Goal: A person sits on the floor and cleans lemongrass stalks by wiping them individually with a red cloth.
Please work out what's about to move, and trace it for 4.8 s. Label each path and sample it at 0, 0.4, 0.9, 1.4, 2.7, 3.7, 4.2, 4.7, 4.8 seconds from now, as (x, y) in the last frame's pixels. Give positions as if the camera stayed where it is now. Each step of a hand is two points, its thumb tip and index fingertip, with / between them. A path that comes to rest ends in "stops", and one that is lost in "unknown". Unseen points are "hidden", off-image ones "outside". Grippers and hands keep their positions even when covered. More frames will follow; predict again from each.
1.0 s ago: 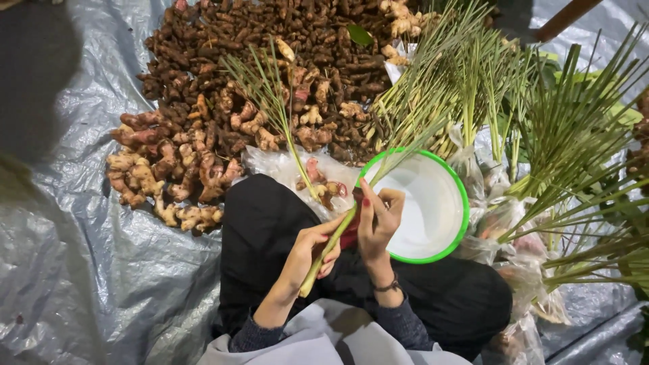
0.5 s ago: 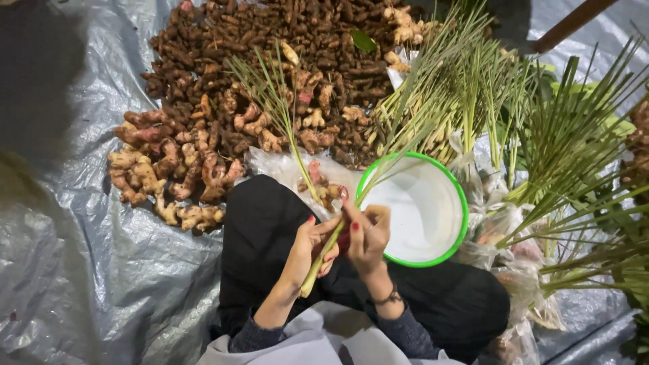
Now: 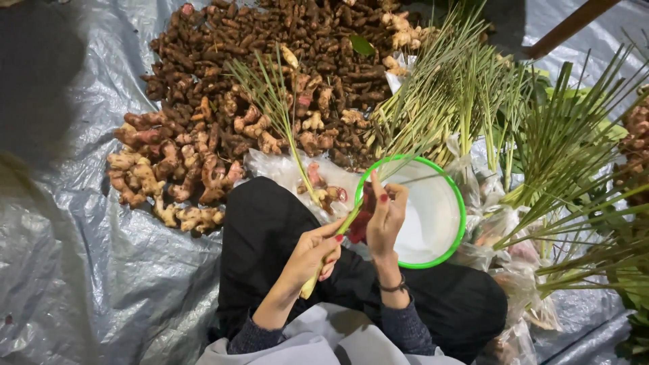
lemongrass stalk: (363, 202) (361, 185) (366, 195) (365, 195) (370, 172) (357, 169) (352, 163) (364, 168) (358, 166)
red cloth: (361, 217) (373, 214) (347, 228) (357, 226) (349, 267) (357, 254) (346, 261) (353, 253) (349, 262)
left hand: (337, 237)/(348, 218) (335, 228)/(348, 209) (333, 227)/(353, 220) (342, 223)/(359, 212) (355, 206)/(375, 184) (345, 207)/(361, 185) (338, 201)/(354, 187) (348, 207)/(370, 185) (343, 204)/(363, 185)
right hand: (382, 195)/(373, 173) (395, 207)/(402, 182) (350, 234)/(342, 218) (363, 221)/(356, 206) (345, 275)/(340, 266) (340, 271)/(336, 264) (343, 250)/(339, 243) (352, 233)/(350, 228) (346, 243)/(345, 236)

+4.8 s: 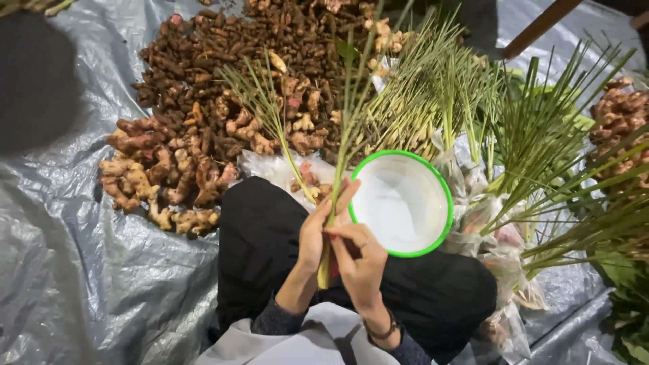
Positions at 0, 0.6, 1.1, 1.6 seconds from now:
lemongrass stalk: (340, 168) (334, 164) (357, 172) (357, 175)
left hand: (327, 205)/(345, 187) (325, 198)/(344, 179) (342, 209)/(357, 189) (344, 215)/(354, 193)
right hand: (332, 241)/(330, 234) (321, 260)/(318, 252) (341, 234)/(339, 228) (345, 235)/(344, 229)

